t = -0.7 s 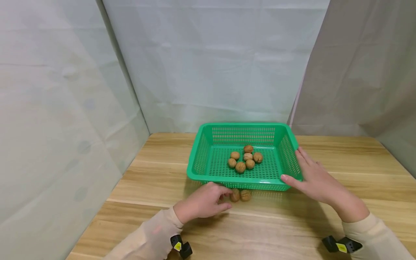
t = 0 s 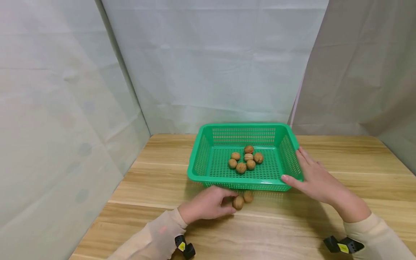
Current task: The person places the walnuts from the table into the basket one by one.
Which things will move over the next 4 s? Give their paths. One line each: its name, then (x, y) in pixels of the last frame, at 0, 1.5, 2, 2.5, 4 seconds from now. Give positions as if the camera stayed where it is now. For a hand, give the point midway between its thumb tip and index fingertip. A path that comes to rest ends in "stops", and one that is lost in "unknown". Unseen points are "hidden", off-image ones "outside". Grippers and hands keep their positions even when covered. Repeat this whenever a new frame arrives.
light brown walnut: (239, 203) (241, 217) (241, 216) (241, 213) hidden
left hand: (231, 205) (236, 220) stops

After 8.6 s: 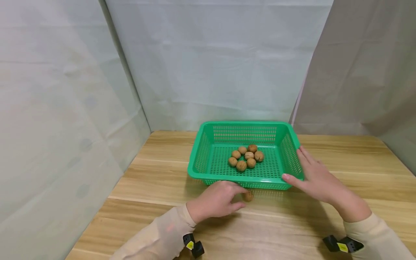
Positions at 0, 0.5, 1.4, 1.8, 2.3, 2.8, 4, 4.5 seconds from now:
brown ridged walnut: (248, 196) (248, 196) (259, 206) (257, 206) (261, 214) (266, 215) (219, 130) hidden
left hand: (240, 200) (237, 202) (256, 213) (254, 210) (257, 219) (263, 220) (217, 133) unknown

